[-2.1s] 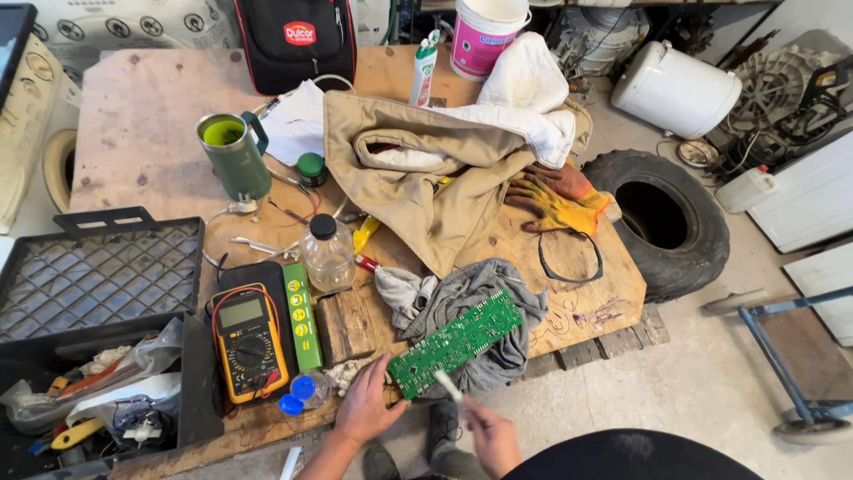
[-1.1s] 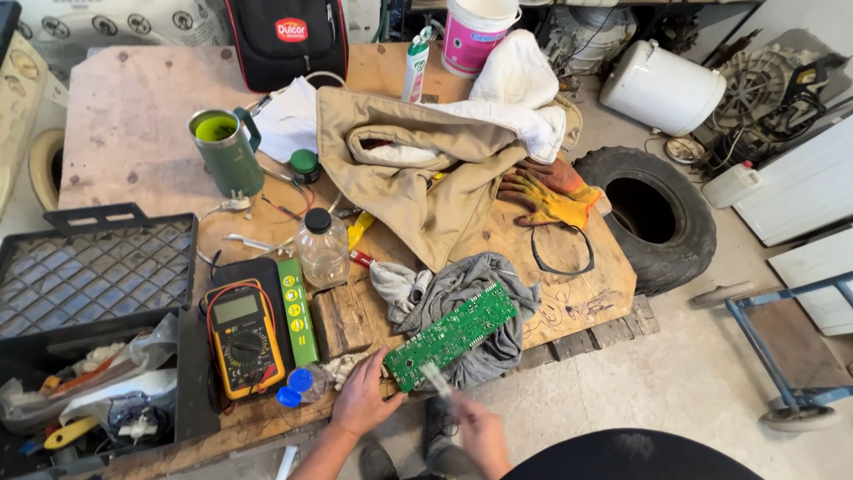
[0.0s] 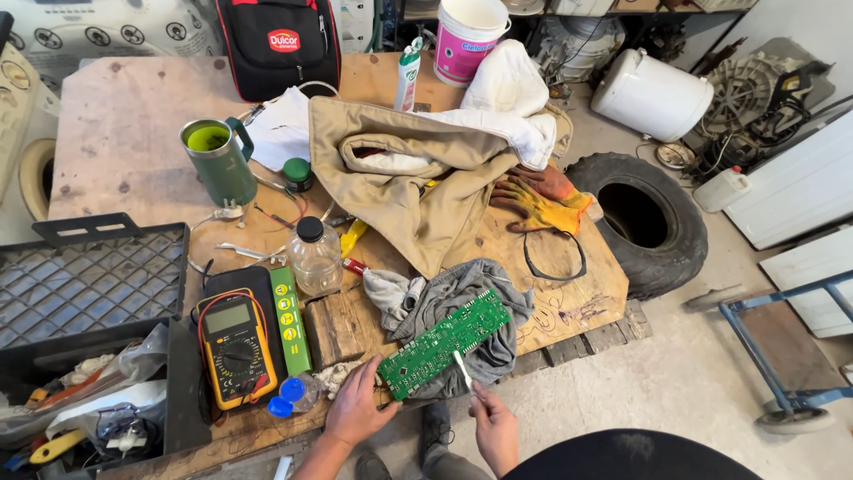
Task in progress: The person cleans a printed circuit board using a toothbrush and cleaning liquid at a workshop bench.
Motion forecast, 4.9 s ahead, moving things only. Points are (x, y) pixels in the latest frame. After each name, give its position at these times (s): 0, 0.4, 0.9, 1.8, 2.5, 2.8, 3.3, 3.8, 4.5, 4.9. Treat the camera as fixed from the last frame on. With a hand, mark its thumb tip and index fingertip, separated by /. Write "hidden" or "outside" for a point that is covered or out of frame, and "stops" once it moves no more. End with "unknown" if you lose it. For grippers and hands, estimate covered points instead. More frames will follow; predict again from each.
white toothbrush: (468, 379) (423, 418) (481, 369) (451, 353) (422, 385) (421, 388) (421, 397) (415, 388) (432, 380) (421, 388)
left hand: (397, 404)/(377, 354) (401, 403)/(378, 353) (397, 407)/(372, 356) (402, 421)/(375, 370) (405, 422)/(379, 370) (406, 420)/(379, 368) (409, 423)/(381, 372) (411, 422)/(382, 369) stops
right hand: (474, 401)/(474, 385) (438, 437)/(432, 421) (495, 383)/(490, 373) (466, 343)/(457, 344) (441, 373)/(429, 374) (440, 380)/(429, 381) (447, 387)/(427, 388) (443, 379)/(421, 378) (448, 389)/(441, 380) (437, 400)/(432, 391)

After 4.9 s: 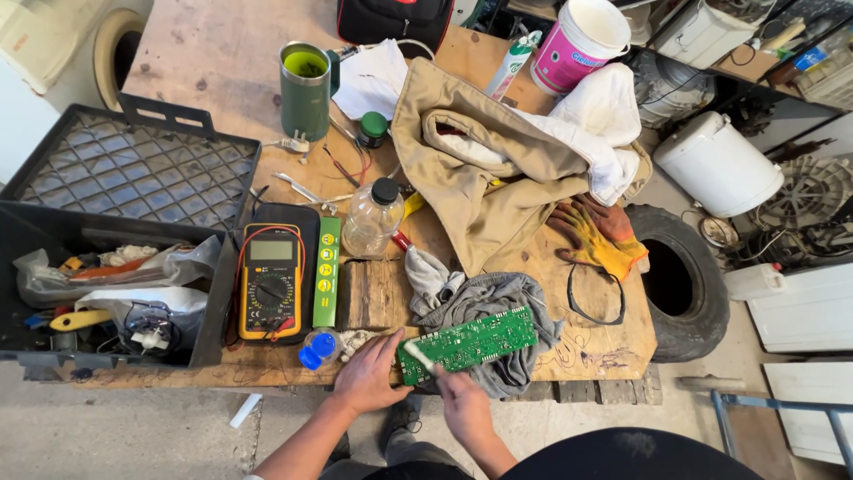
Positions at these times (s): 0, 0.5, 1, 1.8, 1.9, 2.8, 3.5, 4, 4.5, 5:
white toothbrush: (428, 364) (456, 353) (469, 351) (477, 342) (452, 350) (442, 364) (485, 350) (438, 359) (442, 357) (448, 358)
right hand: (439, 382)/(437, 371) (464, 370)/(462, 380) (472, 375)/(468, 377) (480, 364)/(482, 348) (456, 374)/(456, 368) (451, 390)/(443, 376) (492, 372)/(490, 372) (442, 386)/(439, 370) (445, 381)/(444, 384) (451, 382)/(452, 386)

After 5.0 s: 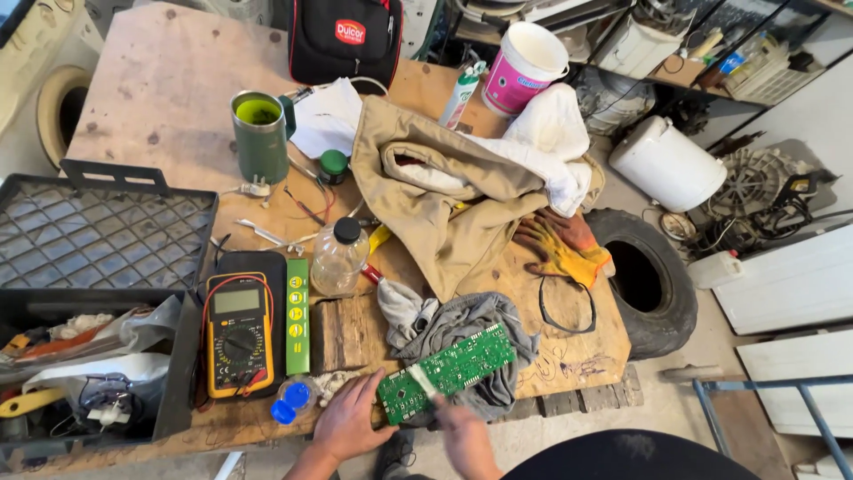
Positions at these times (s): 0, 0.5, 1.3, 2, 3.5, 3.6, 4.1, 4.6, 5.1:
white toothbrush: (431, 389) (462, 369) (465, 379) (487, 367) (485, 368) (482, 370) (463, 386) (485, 378) (463, 392)
green printed circuit board: (446, 373) (446, 370) (453, 373) (458, 385) stops
left hand: (394, 427)/(379, 364) (394, 423)/(380, 361) (402, 432)/(388, 367) (405, 438)/(393, 375) (405, 433)/(393, 371) stops
right hand: (437, 413)/(438, 417) (468, 393)/(465, 388) (473, 400)/(477, 400) (507, 373)/(497, 365) (499, 375)/(494, 367) (496, 382)/(490, 375) (469, 421)/(467, 394) (488, 415)/(491, 389) (469, 430)/(469, 404)

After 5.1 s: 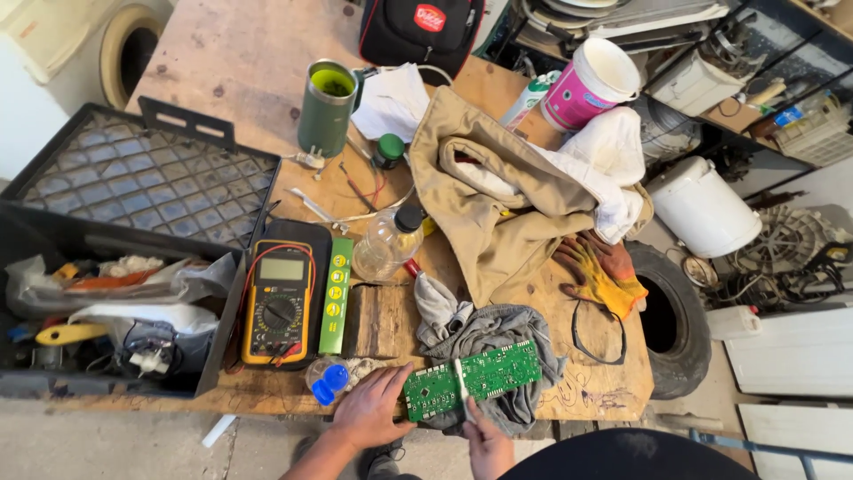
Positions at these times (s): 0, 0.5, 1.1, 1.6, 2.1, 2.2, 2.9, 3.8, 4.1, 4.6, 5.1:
white toothbrush: (464, 389) (443, 396) (428, 400) (427, 397) (441, 391) (421, 393) (451, 377) (415, 390) (420, 391) (481, 369) (474, 379)
green printed circuit board: (472, 380) (472, 378) (470, 377) (467, 374) (467, 375) (466, 370) (464, 370) (463, 369) stops
left hand: (411, 425)/(407, 360) (412, 424)/(408, 357) (412, 424)/(407, 355) (409, 420)/(402, 353) (409, 422)/(401, 354) (409, 421)/(401, 353) (405, 419)/(396, 348) (406, 416)/(397, 340) stops
right hand: (465, 428)/(468, 402) (451, 436)/(448, 409) (435, 435)/(435, 407) (440, 435)/(434, 409) (450, 424)/(449, 398) (440, 427)/(437, 400) (458, 410)/(458, 385) (430, 423)/(425, 397) (433, 428)/(432, 402) (486, 402)/(487, 380) (473, 422)/(469, 403)

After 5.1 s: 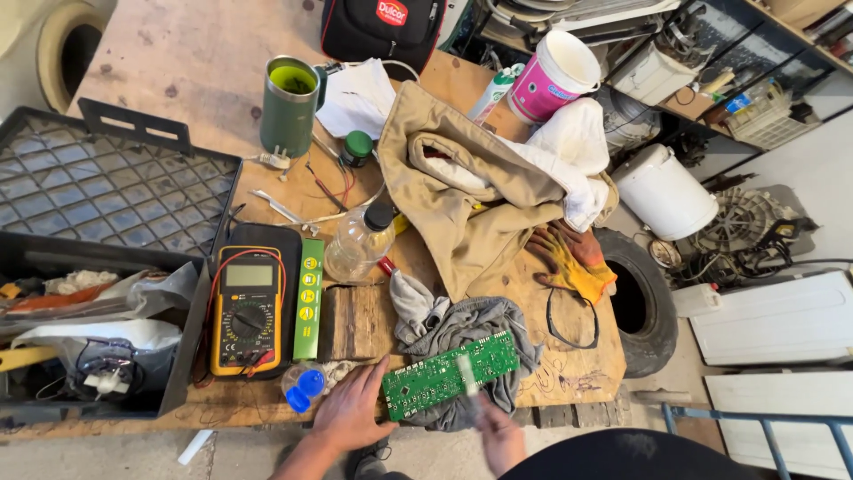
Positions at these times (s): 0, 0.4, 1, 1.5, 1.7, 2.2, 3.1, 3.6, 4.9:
white toothbrush: (471, 384) (428, 406) (417, 407) (416, 399) (412, 400) (416, 384) (422, 379) (435, 370) (408, 424)
right hand: (470, 428)/(465, 409) (458, 431)/(453, 429) (427, 445)/(423, 420) (440, 420)/(428, 399) (440, 414)/(421, 397) (458, 385)/(427, 376) (460, 382)/(432, 374) (466, 385)/(439, 377) (444, 434)/(430, 421)

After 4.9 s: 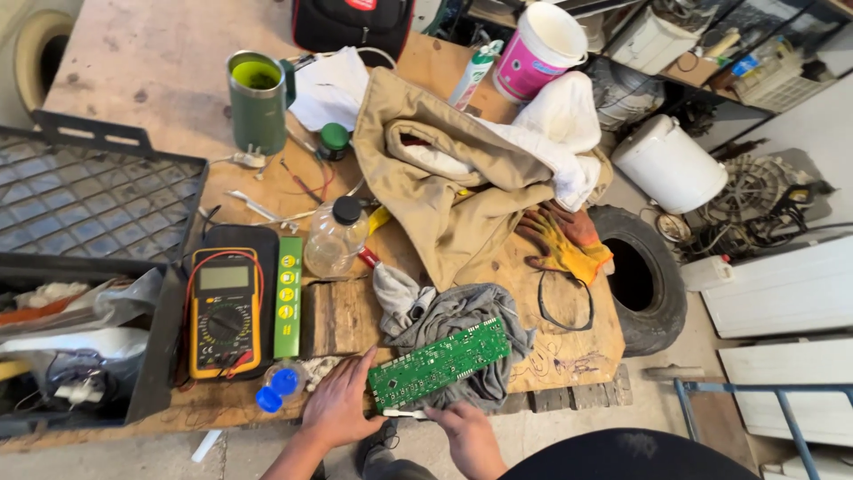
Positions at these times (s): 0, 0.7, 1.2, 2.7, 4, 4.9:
white toothbrush: (413, 413) (457, 395) (506, 361) (500, 325) (498, 340) (479, 327)
green printed circuit board: (440, 364) (438, 358) (432, 350) (406, 350) (398, 354) (412, 351)
left hand: (384, 417)/(374, 339) (381, 410)/(373, 334) (377, 405)/(363, 334) (351, 415)/(340, 364) (344, 414)/(332, 366) (350, 410)/(344, 353)
right hand: (450, 421)/(435, 410) (486, 408)/(479, 397) (522, 386)/(521, 369) (514, 348)/(511, 329) (513, 369)/(509, 349) (498, 350)/(491, 333)

